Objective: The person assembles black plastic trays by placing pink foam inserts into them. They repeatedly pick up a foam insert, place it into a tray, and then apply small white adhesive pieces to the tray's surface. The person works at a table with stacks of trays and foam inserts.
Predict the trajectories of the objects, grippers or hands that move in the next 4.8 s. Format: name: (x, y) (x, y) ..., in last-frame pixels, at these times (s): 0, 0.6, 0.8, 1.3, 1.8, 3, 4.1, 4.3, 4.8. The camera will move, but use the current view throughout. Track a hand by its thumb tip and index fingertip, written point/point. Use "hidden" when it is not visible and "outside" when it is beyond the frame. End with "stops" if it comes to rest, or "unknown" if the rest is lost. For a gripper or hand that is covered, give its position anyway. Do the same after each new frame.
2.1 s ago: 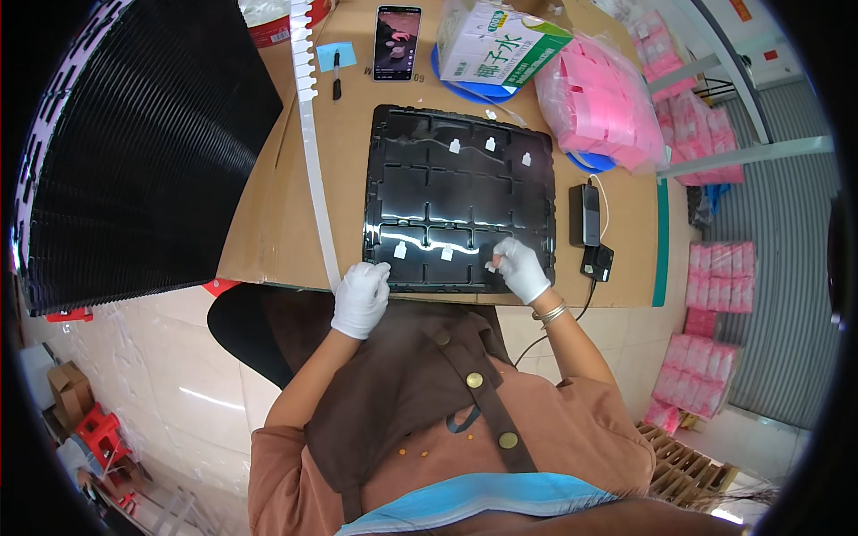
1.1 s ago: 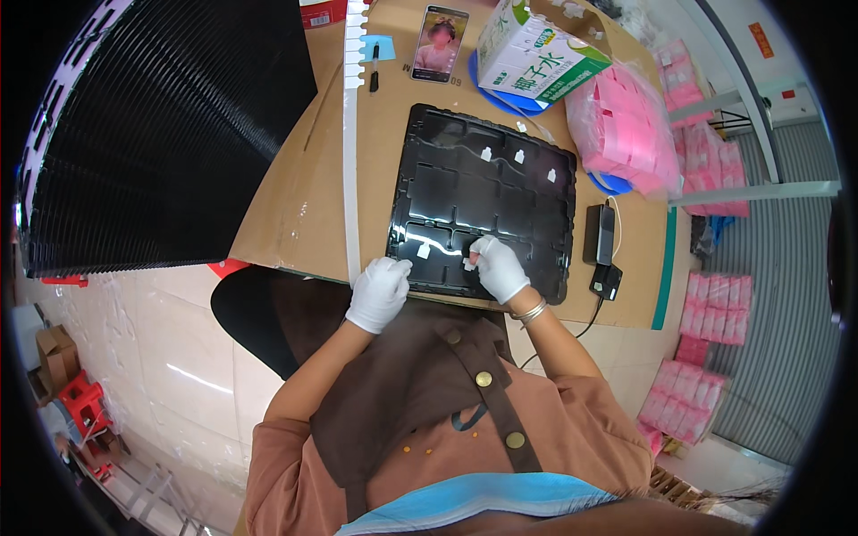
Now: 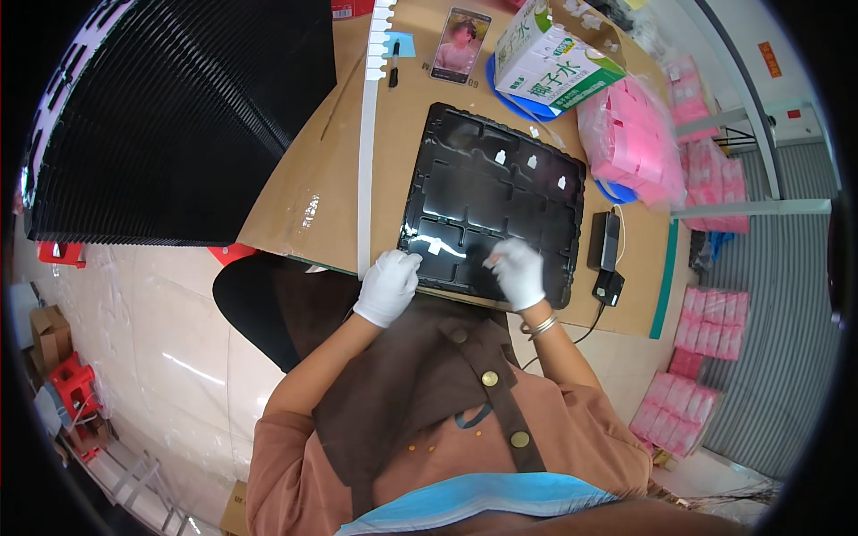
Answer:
right hand: (505, 248)/(502, 247) (599, 70)/(602, 68) (568, 171)/(566, 170) (562, 183)/(558, 178) (557, 182)/(559, 179) (531, 156)/(533, 156) (509, 157)/(512, 155) (509, 156)/(512, 155) (502, 153)/(502, 145)

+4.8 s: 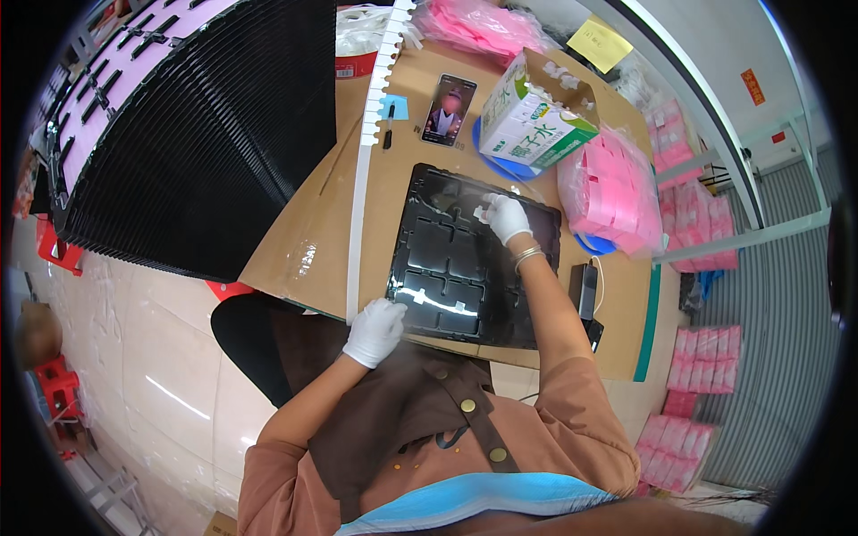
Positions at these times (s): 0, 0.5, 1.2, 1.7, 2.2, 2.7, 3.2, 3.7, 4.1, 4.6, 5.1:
left hand: (398, 316)/(404, 310) (397, 317)/(403, 310) (398, 317)/(402, 310) (397, 315)/(403, 309) (399, 317)/(404, 311) (398, 316)/(403, 310) (399, 318)/(405, 310) (400, 317)/(405, 310) (399, 318)/(404, 311) (390, 313)/(391, 305) (399, 284)/(398, 272)
right hand: (487, 212)/(487, 204) (482, 214)/(484, 211) (483, 210)/(485, 211) (579, 90)/(579, 87) (486, 221)/(490, 216) (479, 217)/(482, 211) (459, 255)/(458, 252) (430, 294)/(428, 293) (422, 298)/(422, 298) (586, 81)/(592, 65) (597, 207)/(603, 202)

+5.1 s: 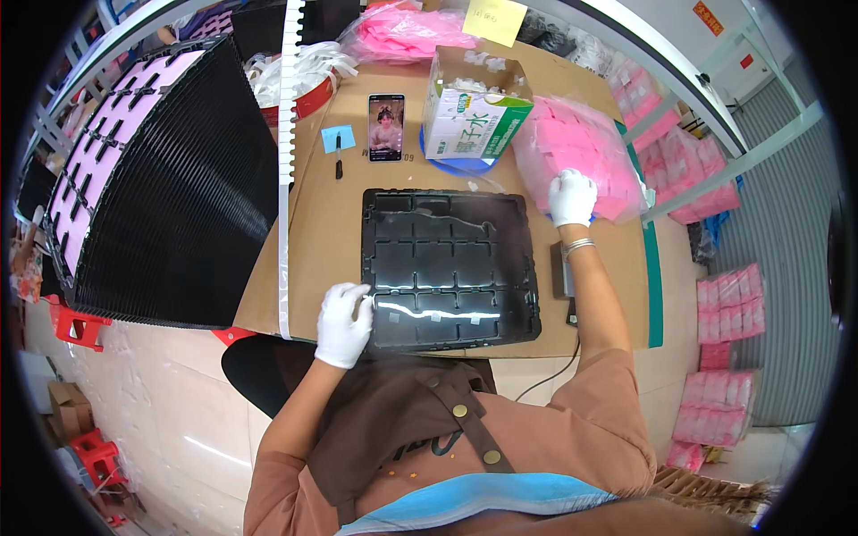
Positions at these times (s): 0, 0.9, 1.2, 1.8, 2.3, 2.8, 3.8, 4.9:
pink foam insert: hidden (455, 233) (453, 256) (473, 265) (450, 268) stops
left hand: (368, 301)/(365, 290) (394, 253)/(389, 244) (392, 289)/(376, 267) (436, 312)/(439, 273) (393, 309)/(368, 282) (374, 309)/(346, 283) (446, 245)/(432, 216) (414, 253)/(410, 232)
right hand: (558, 180)/(564, 174) (518, 237)/(517, 234) (519, 266)/(517, 266) (516, 291)/(521, 278) (521, 287)/(525, 277) (532, 290)/(542, 276) (468, 206)/(465, 203) (499, 214)/(495, 210)

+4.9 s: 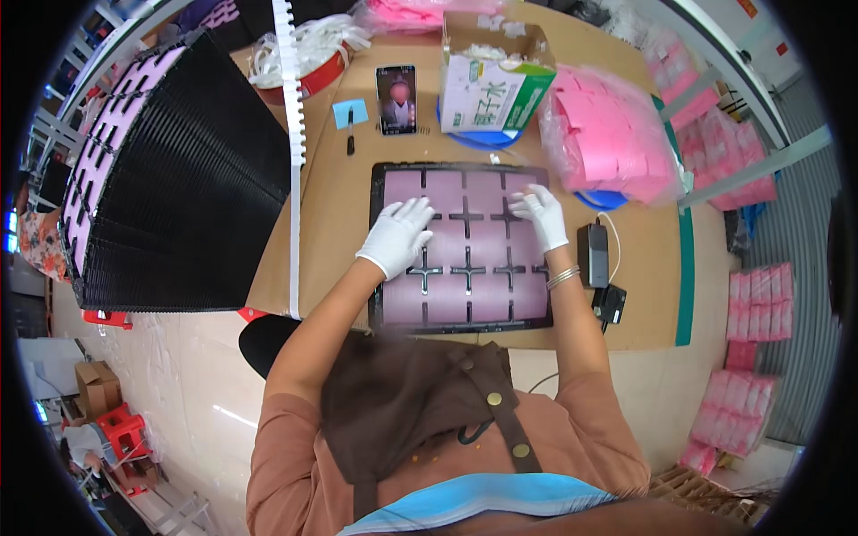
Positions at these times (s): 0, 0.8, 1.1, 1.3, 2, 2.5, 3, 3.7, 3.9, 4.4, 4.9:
pink foam insert: (466, 245) (467, 244) (466, 246) (466, 246) (464, 248) (464, 258) (463, 259) (464, 266) (461, 267) (418, 248) (418, 248)
black plastic tray: (466, 247) (466, 247) (465, 248) (466, 248) (465, 250) (465, 258) (464, 258) (466, 264) (464, 264) (448, 249) (448, 249)
black pen: (350, 118) (350, 118) (350, 118) (350, 118) (350, 118) (350, 118) (350, 118) (350, 118) (350, 118) (350, 118) (367, 104)
left hand: (428, 233)/(424, 210) (449, 273)/(448, 251) (451, 278)/(446, 256) (449, 291)/(445, 257) (431, 281)/(433, 251) (411, 292)/(412, 279) (404, 328)/(415, 283) (441, 344)/(445, 312) (446, 342)/(454, 323) (382, 224)/(381, 206) (367, 237)/(356, 215)
right hand: (523, 192)/(519, 188) (489, 271)/(489, 257) (487, 283)/(491, 261) (489, 292)/(492, 263) (513, 280)/(513, 253) (536, 295)/(525, 288) (528, 321)/(528, 304) (500, 360)/(491, 317) (494, 336)/(486, 314) (378, 157)/(372, 151) (357, 100)/(357, 98)

